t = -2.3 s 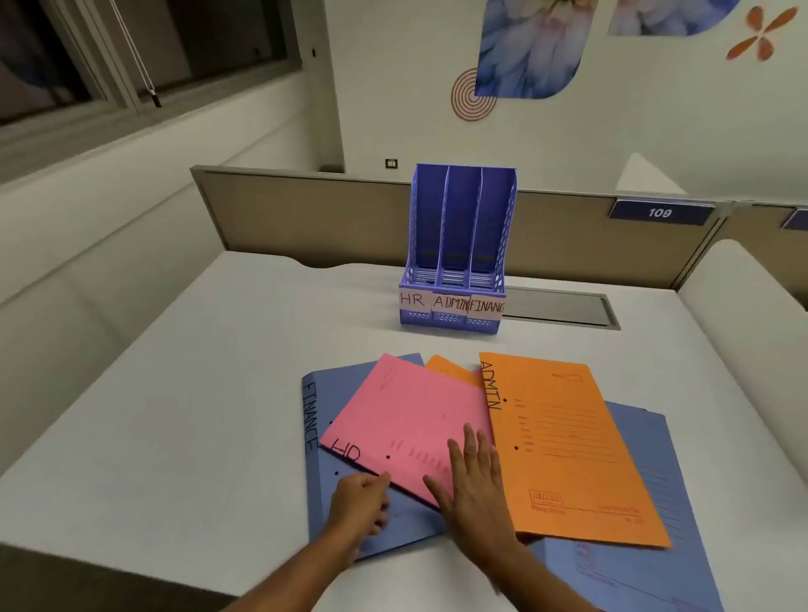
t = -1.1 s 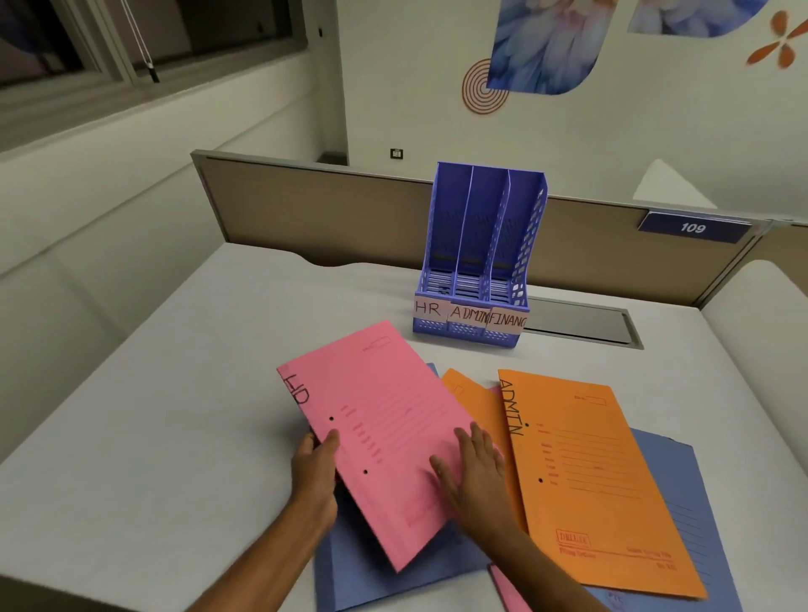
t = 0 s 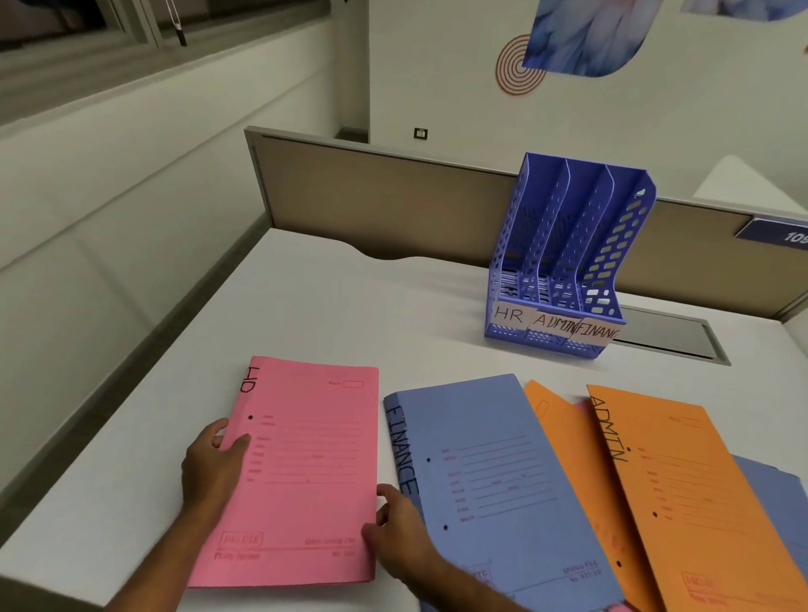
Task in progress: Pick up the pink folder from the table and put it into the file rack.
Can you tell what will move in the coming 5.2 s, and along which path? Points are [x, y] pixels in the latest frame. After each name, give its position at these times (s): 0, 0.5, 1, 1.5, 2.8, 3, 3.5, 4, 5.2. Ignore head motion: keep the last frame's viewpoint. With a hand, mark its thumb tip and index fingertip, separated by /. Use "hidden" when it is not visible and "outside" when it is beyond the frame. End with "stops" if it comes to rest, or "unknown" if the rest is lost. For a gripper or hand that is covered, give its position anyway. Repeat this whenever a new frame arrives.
blue FINANCE folder: [492, 490] [492, 490] [492, 490] [492, 490] [503, 507] [505, 510] [486, 488] [484, 489] [611, 507]
orange ADMIN folder: [587, 473] [587, 473] [587, 473] [587, 473] [587, 473] [587, 473] [587, 473] [587, 473] [618, 499]
left hand: [247, 436]/[228, 421] [242, 437]/[228, 418] [249, 437]/[231, 413] [336, 438]/[324, 412] [430, 501]/[395, 489] [431, 492]/[402, 481] [406, 456]/[388, 444] [403, 461]/[389, 447] [595, 556]/[599, 563]
right hand: [369, 526]/[368, 494] [355, 519]/[358, 488] [349, 528]/[359, 494] [440, 508]/[451, 467] [585, 530]/[587, 503] [581, 533]/[583, 506] [550, 527]/[553, 508] [539, 534]/[537, 516] [661, 560]/[676, 522]

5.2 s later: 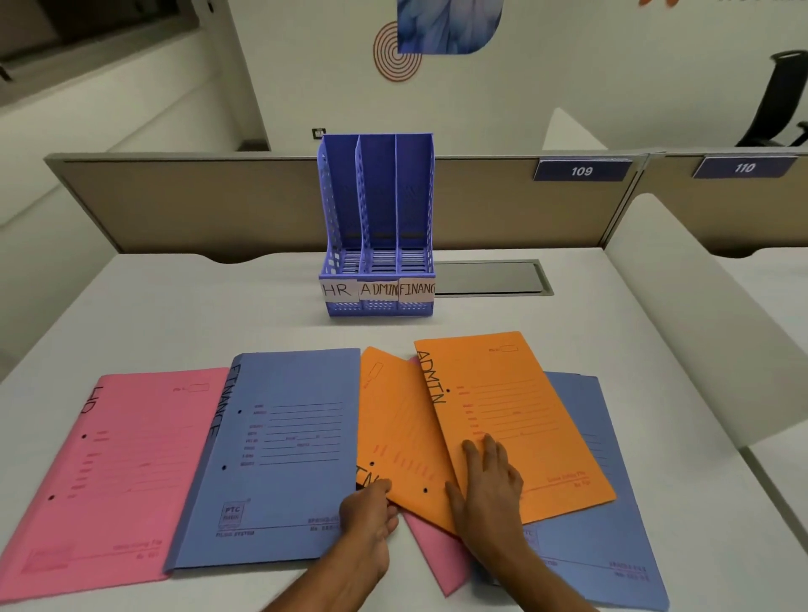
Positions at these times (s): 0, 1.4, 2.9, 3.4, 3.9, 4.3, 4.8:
orange ADMIN folder: [508, 423] [508, 423] [508, 423] [508, 423] [564, 410] [562, 407] [467, 417]
orange ADMIN folder: [407, 432] [447, 400] stops
left hand: [391, 487]/[390, 492] [449, 462]/[452, 465] [227, 504]/[204, 486] [408, 455]/[413, 449] [518, 421]/[507, 417] [527, 419]/[531, 414] [464, 466]/[458, 454]
right hand: [449, 475]/[467, 440] [515, 459]/[536, 430] [347, 497]/[350, 468] [503, 421]/[514, 403] [542, 439]/[546, 423] [547, 430]/[550, 414] [524, 383]/[531, 369]

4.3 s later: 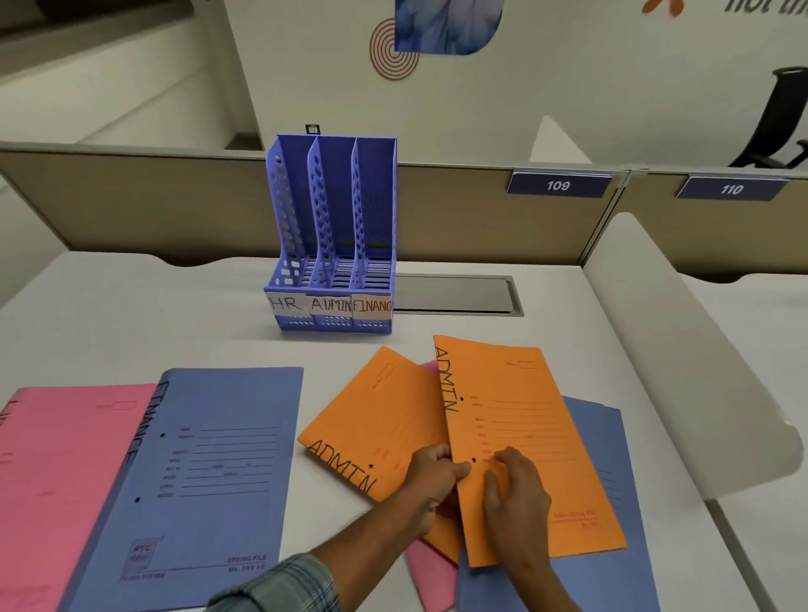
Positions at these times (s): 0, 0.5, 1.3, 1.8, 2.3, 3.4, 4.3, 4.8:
orange ADMIN folder: [518, 444] [416, 450] [415, 453] [390, 445] [359, 430] [270, 443] [298, 497] [333, 481]
orange ADMIN folder: [385, 427] [385, 427] [311, 441] [289, 416] [249, 406] [322, 551] outside outside
blue FINANCE folder: [600, 555] [600, 555] [600, 555] [600, 555] [600, 555] [533, 508] [593, 505] [593, 505]
left hand: [470, 463]/[476, 457] [397, 513]/[394, 496] [394, 480]/[384, 475] [355, 460]/[348, 438] [320, 450]/[316, 430] [215, 450]/[218, 440] [233, 482]/[238, 463] [266, 465]/[267, 434]
right hand: [493, 475]/[498, 456] [473, 419]/[484, 403] [460, 431]/[474, 410] [469, 425]/[477, 409] [391, 493]/[431, 419] [422, 552]/[451, 482] [351, 469]/[355, 464] [380, 452]/[393, 440]

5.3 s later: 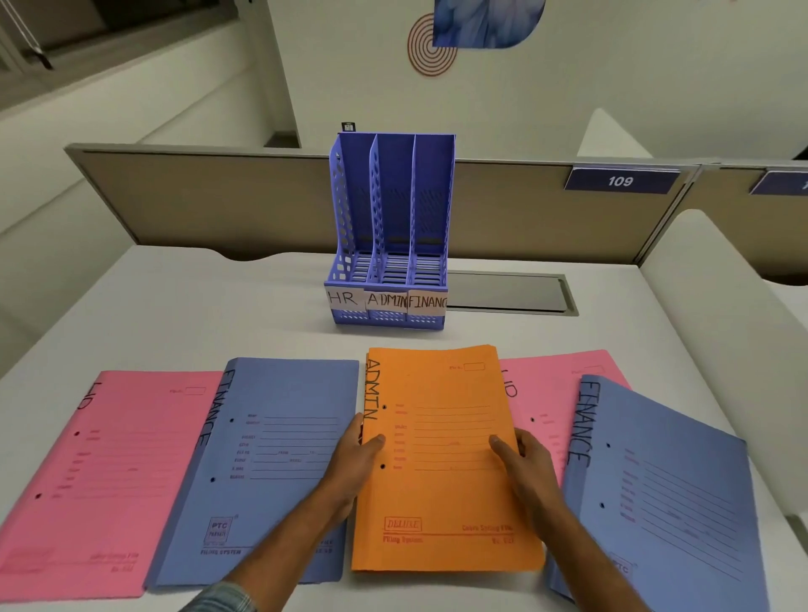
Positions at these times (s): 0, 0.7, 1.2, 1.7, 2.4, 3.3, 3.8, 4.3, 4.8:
pink HR folder: [545, 410] [545, 410] [545, 410] [545, 410] [545, 410] [539, 428] [494, 416] [406, 412] [307, 439]
left hand: [380, 437]/[385, 417] [378, 435]/[380, 421] [392, 428]/[371, 407] [506, 460]/[494, 448] [543, 455]/[540, 465] [514, 434]/[512, 421] [445, 413]/[442, 403] [341, 409]/[342, 400] [209, 439]/[214, 426]
right hand: [495, 437]/[498, 432] [479, 449]/[489, 427] [486, 453]/[505, 430] [564, 483]/[588, 460] [565, 493]/[595, 470] [567, 494]/[595, 468] [563, 492]/[590, 469] [476, 438]/[500, 422] [354, 471]/[362, 451]

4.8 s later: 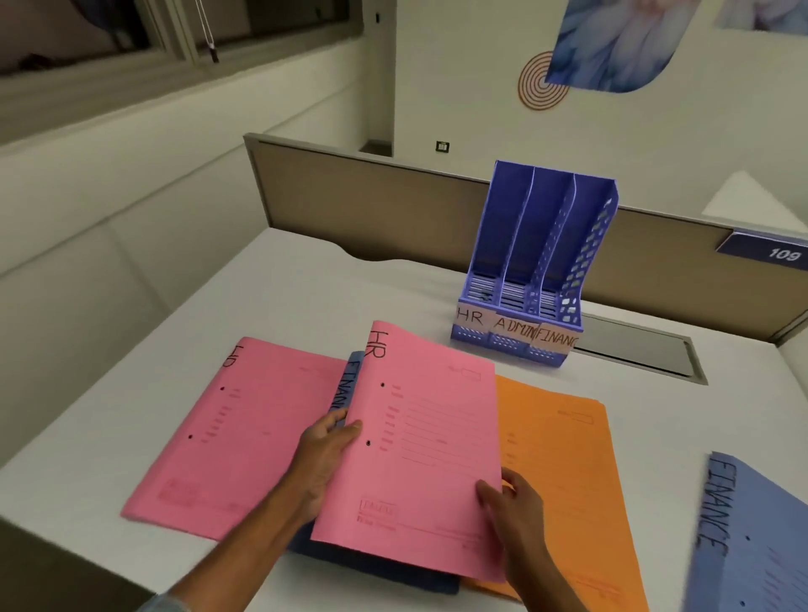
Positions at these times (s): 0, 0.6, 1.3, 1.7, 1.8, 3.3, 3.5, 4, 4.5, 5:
pink HR folder: [420, 444] [272, 431] [261, 441] [266, 439] [260, 424] stops
blue FINANCE folder: [755, 543] [755, 543] [755, 543] [755, 543] [755, 543] [755, 543] [755, 543] outside [703, 574] [537, 496]
left hand: [361, 425]/[363, 414] [202, 416]/[199, 396] [186, 425]/[177, 406] [194, 420]/[182, 401] [210, 419]/[200, 395] [710, 605]/[673, 563] outside/[683, 578] outside [657, 584]/[649, 567] [483, 540]/[481, 507]
right hand: [483, 490]/[489, 472] [314, 473]/[322, 441] [285, 464]/[302, 440] [304, 459]/[323, 429] [314, 459]/[335, 427] outside outside outside outside [637, 543]/[638, 539]

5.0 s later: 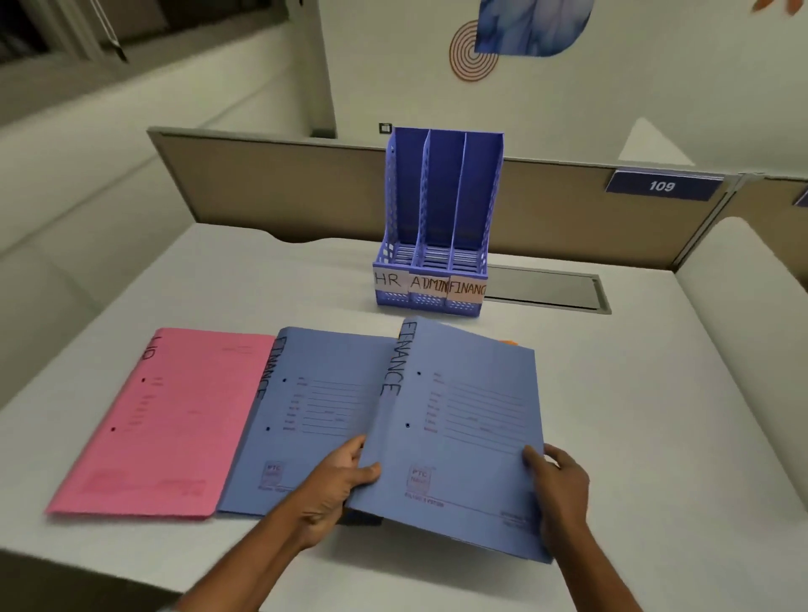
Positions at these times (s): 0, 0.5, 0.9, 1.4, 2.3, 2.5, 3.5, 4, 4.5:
pink HR folder: [177, 419] [177, 419] [177, 419] [177, 419] [177, 419] [177, 419] [200, 424] [186, 415] [125, 386]
blue FINANCE folder: [457, 432] [337, 412] [298, 415] [303, 417] [310, 415] stops
left hand: [384, 467]/[386, 441] [280, 467]/[262, 429] [235, 470]/[229, 435] [236, 466]/[230, 427] [200, 444]/[182, 414] [157, 438]/[138, 418] [97, 418]/[80, 419] [83, 422]/[80, 408] outside
right hand: [528, 450]/[531, 447] [405, 425]/[409, 406] [349, 430]/[370, 403] [358, 438]/[368, 436] [243, 439]/[261, 408] [200, 447]/[221, 410] [178, 470]/[191, 431] [170, 442]/[199, 409] [172, 397]/[211, 385]

